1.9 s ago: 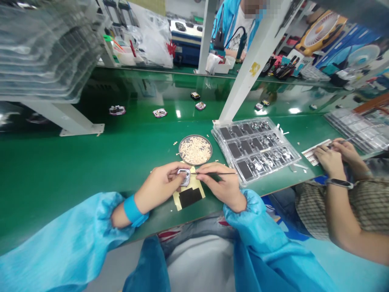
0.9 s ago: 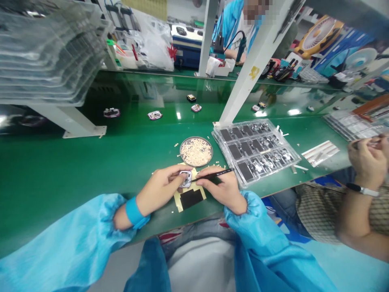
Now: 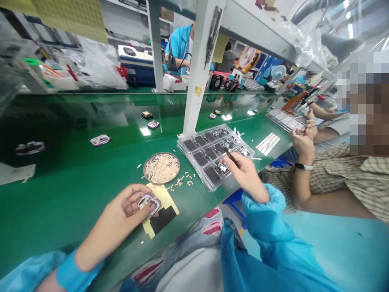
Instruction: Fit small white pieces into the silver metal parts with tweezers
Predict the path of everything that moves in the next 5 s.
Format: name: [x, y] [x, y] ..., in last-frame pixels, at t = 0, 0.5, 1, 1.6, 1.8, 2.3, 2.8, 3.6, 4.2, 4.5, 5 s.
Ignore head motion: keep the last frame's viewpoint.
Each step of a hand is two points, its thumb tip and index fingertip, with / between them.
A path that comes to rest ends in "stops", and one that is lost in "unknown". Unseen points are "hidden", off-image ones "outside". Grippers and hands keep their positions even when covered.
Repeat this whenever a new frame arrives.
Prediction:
black tweezers: [232, 157] [226, 163] [176, 189] [173, 185] [173, 185] [173, 184] [172, 181] [168, 182] [169, 181] [164, 194] [156, 187]
purple and silver watch casing: [150, 204] [142, 210] [138, 204] [140, 200] [140, 200] [140, 201] [138, 200] [140, 202] [133, 202] [129, 202] [112, 207]
small black and silver screen module: hidden [224, 164] [157, 203] [154, 197] [154, 197] [154, 197] [152, 195] hidden hidden hidden hidden
left hand: [158, 204]/[153, 194] [153, 192]/[156, 196] [150, 200]/[155, 186] [155, 204]/[154, 185] [155, 203]/[154, 184] [155, 201]/[155, 186] [154, 200]/[154, 184] [154, 200]/[157, 187] [150, 200]/[155, 188] [148, 201]/[154, 188] [144, 196]/[153, 190]
right hand: [223, 161]/[221, 166] [222, 167]/[227, 166] [162, 203]/[165, 209] [159, 195]/[163, 205] [160, 195]/[163, 205] [160, 193]/[164, 204] [155, 197]/[161, 186] [149, 199]/[158, 197] [152, 199]/[157, 186] [154, 202]/[152, 197] [151, 195]/[151, 197]

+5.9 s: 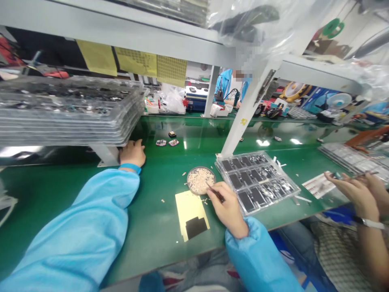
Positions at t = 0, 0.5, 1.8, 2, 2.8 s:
black tweezers: [215, 192] [220, 199] [214, 202] [214, 201] [220, 201]
purple and silver watch casing: [174, 143] [174, 143] [199, 204] [198, 203] [201, 199]
left hand: [145, 148]/[144, 143] [171, 158]/[168, 148] [201, 199]/[198, 197] [199, 199]/[197, 195] [201, 201]/[197, 193]
right hand: [210, 193]/[207, 194] [218, 196]/[215, 205] [204, 209]/[205, 207] [205, 209]/[206, 205] [208, 205]/[212, 203]

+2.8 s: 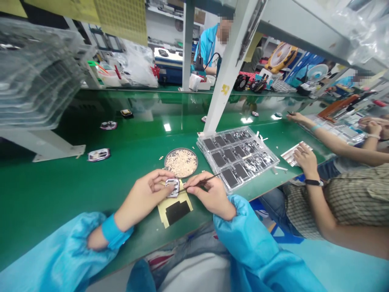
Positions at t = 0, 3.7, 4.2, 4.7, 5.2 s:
black tweezers: [200, 182] hidden hidden [204, 168] [188, 181]
purple and silver watch casing: [172, 187] hidden hidden [170, 177] [166, 183]
small black and silver screen module: hidden hidden hidden [185, 167] [168, 190]

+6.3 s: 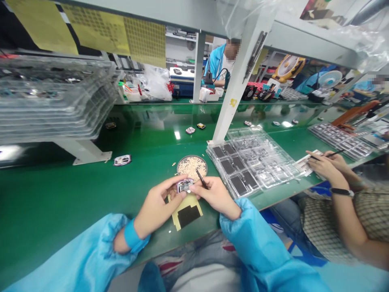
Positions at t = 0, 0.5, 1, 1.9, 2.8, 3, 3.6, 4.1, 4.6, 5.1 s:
black tweezers: [201, 179] [202, 178] [200, 179] [195, 189] [207, 172] [208, 174] [204, 189] [204, 191] [206, 189] [203, 194]
purple and silver watch casing: [185, 186] [186, 187] [187, 187] [181, 188] [149, 142] stops
purple and silver watch casing: [190, 130] [190, 130] [190, 130] [190, 130] [190, 130] [180, 131] [180, 194] [179, 200] [181, 203] [183, 203]
left hand: [187, 192]/[187, 177] [189, 191]/[189, 177] [188, 191]/[191, 183] [184, 189]/[189, 180] [186, 133]/[183, 128] [190, 138]/[188, 134] [183, 197]/[186, 186] [181, 197]/[187, 192] [181, 201]/[190, 193] [180, 201]/[190, 193]
right hand: [190, 187]/[194, 193] [187, 189]/[193, 180] [186, 187]/[192, 190] [191, 190]/[187, 187] [202, 170]/[203, 179] [204, 170]/[203, 178] [200, 190]/[199, 190] [199, 193]/[199, 192] [200, 194]/[201, 191] [196, 199]/[196, 196]

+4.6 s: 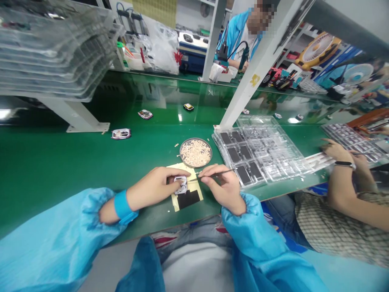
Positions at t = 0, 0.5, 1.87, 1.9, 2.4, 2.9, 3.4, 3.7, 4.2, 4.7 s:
black tweezers: [210, 174] [207, 179] [275, 178] [282, 178] outside hidden hidden hidden hidden hidden
purple and silver watch casing: [180, 184] [180, 183] [186, 176] [186, 176] [182, 189] [164, 206] [148, 195] [141, 181] [142, 176] [142, 174]
clear plastic compartment tray: [264, 148] [264, 148] [267, 146] [267, 145] [338, 135] hidden hidden hidden hidden hidden
left hand: [182, 183]/[191, 176] [181, 183]/[191, 176] [182, 171]/[180, 163] [181, 171]/[180, 163] [182, 174]/[182, 162] [177, 178]/[183, 169] [171, 171]/[177, 161] [166, 164]/[173, 155] stops
right hand: [203, 179]/[205, 176] [198, 183]/[199, 180] [264, 179]/[256, 177] [266, 178]/[264, 173] outside unknown

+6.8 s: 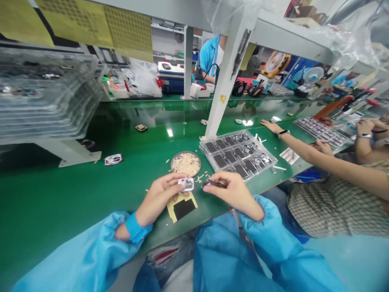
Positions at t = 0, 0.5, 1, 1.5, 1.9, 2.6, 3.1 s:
black tweezers: [216, 183] [205, 180] [202, 177] [201, 175] [199, 172] [199, 176] [210, 171]
small black and silver screen module: [205, 185] [189, 183] [188, 183] [186, 182] hidden hidden hidden
left hand: [188, 184]/[189, 176] [191, 192]/[189, 173] [190, 188]/[190, 174] stops
right hand: [206, 186]/[209, 183] [191, 183]/[197, 192] [191, 182]/[199, 193] [186, 183]/[191, 176] [182, 183]/[191, 182] [188, 181]/[188, 173] [196, 177]/[198, 177]

